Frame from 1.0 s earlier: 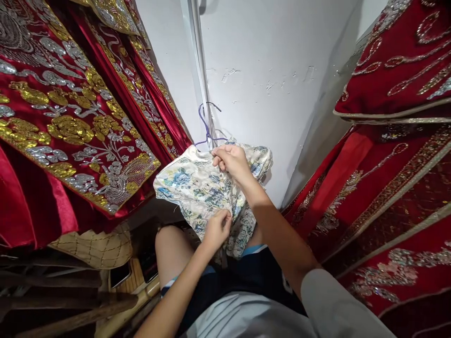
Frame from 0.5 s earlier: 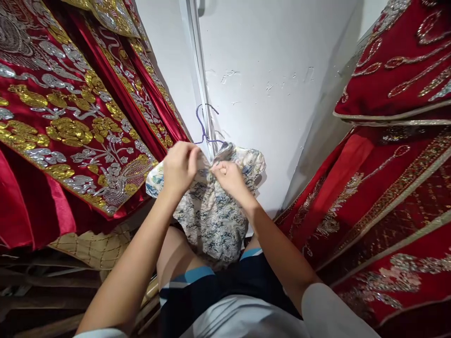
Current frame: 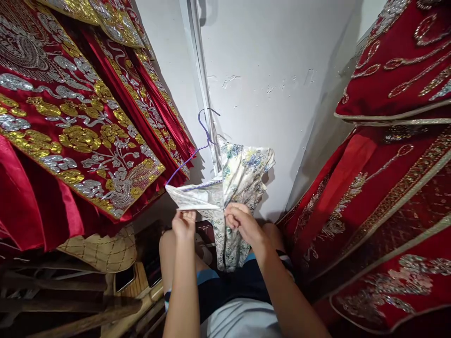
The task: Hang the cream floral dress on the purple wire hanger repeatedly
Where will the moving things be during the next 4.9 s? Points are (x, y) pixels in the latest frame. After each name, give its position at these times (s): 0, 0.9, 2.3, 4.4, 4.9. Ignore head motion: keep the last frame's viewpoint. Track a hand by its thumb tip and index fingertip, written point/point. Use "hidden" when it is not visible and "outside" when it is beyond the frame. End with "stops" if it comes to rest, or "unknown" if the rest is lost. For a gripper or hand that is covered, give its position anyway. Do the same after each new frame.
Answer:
cream floral dress: (229, 195) (227, 240) (218, 211) (206, 247) (182, 261)
purple wire hanger: (210, 150) (210, 150) (216, 153) (148, 175) (183, 207)
right hand: (227, 210)/(230, 216) (224, 213)/(225, 214) (240, 176)/(245, 181) (236, 252)/(204, 220) (258, 193)/(260, 200)

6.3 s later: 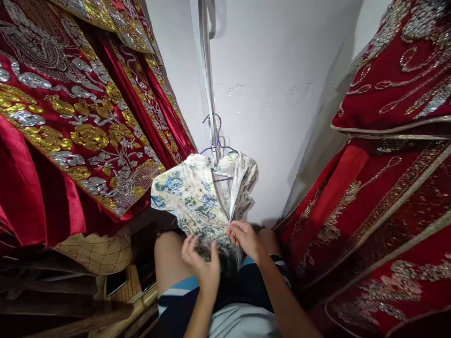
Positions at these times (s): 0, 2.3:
cream floral dress: (208, 205) (235, 243)
left hand: (214, 240)/(202, 232) (234, 217)/(235, 212)
right hand: (227, 225)/(227, 236) (230, 220)/(231, 215)

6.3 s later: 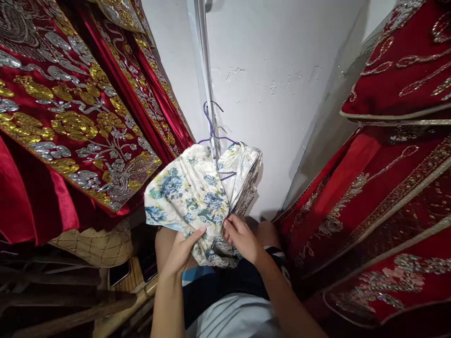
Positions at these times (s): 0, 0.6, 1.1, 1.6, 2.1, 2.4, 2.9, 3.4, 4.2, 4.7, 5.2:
cream floral dress: (206, 202) (204, 201) (212, 199) (214, 207) (220, 195) (230, 205) (229, 242) (217, 216) (218, 204) (227, 206) (229, 199)
purple wire hanger: (214, 146) (214, 146) (214, 146) (214, 146) (214, 146) (214, 146) (214, 146) (214, 146) (215, 149) (216, 147) (209, 139)
left hand: (198, 228)/(198, 212) (173, 223)/(160, 215) (220, 225)/(220, 230) (209, 155)/(210, 156) unknown
right hand: (224, 222)/(226, 232) (222, 221)/(224, 232) (210, 160)/(210, 167) (210, 158)/(214, 165) (220, 206)/(224, 212) (241, 208)/(247, 212) (219, 228)/(215, 223) (231, 171)/(228, 167) (239, 171)/(247, 178) (257, 159)/(260, 150) (238, 167)/(236, 171)

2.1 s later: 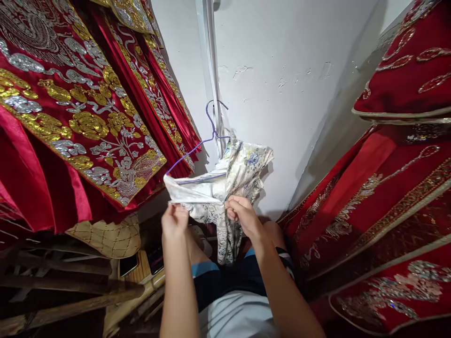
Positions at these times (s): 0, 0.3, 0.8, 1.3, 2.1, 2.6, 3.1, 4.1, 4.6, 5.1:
cream floral dress: (225, 192) (235, 202) (234, 239) (222, 213) (223, 202) (232, 204) (234, 197) (221, 192) (168, 250) (218, 197)
purple wire hanger: (214, 148) (214, 148) (214, 148) (214, 148) (222, 147) (222, 145) (216, 137) (187, 151) (164, 191) (222, 136)
right hand: (226, 203)/(229, 209) (246, 206)/(252, 210) (224, 225)/(221, 220) (237, 169)/(234, 165) (245, 169)/(253, 177) (263, 157)/(267, 148) (244, 165)/(242, 169) (240, 136)/(221, 134) (240, 183)/(239, 196) (278, 149)/(272, 155)

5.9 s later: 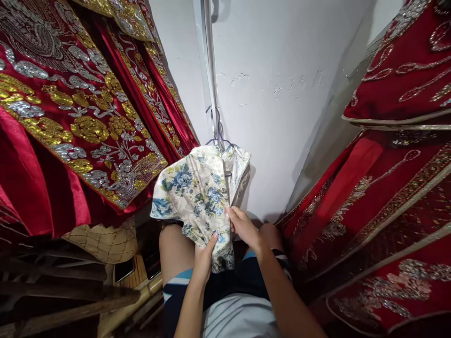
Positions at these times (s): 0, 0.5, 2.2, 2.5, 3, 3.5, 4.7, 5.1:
cream floral dress: (204, 202) (214, 194) (234, 203) (239, 214) (235, 227) (218, 212) (228, 202) (226, 201)
left hand: (215, 231)/(209, 222) (217, 227)/(209, 219) (202, 207)/(200, 210) (233, 205)/(236, 209) (217, 231)/(205, 245) (169, 187)/(171, 196) (189, 154)/(189, 151) (179, 156)/(180, 159)
right hand: (226, 208)/(229, 220) (225, 221)/(221, 228) (236, 211)/(242, 220) (238, 201)/(226, 212) (248, 175)/(251, 171) (249, 169)/(249, 172) unknown

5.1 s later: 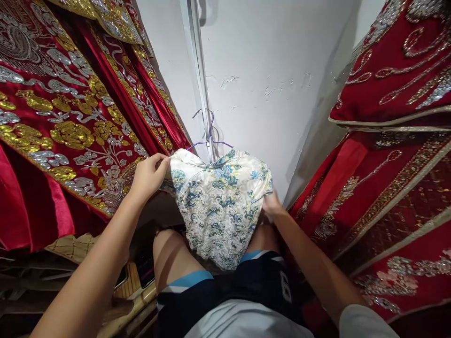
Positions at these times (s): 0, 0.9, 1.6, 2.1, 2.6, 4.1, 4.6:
cream floral dress: (220, 205) hidden hidden (203, 209) (208, 197) (205, 207) (220, 216)
purple wire hanger: (211, 146) hidden hidden (205, 154) stops
right hand: (258, 175)/(247, 179) (283, 258)/(235, 249) (249, 220)/(251, 237) (220, 220)/(226, 238) (216, 214)/(216, 223) (212, 200)/(214, 207) (220, 232)/(224, 241)

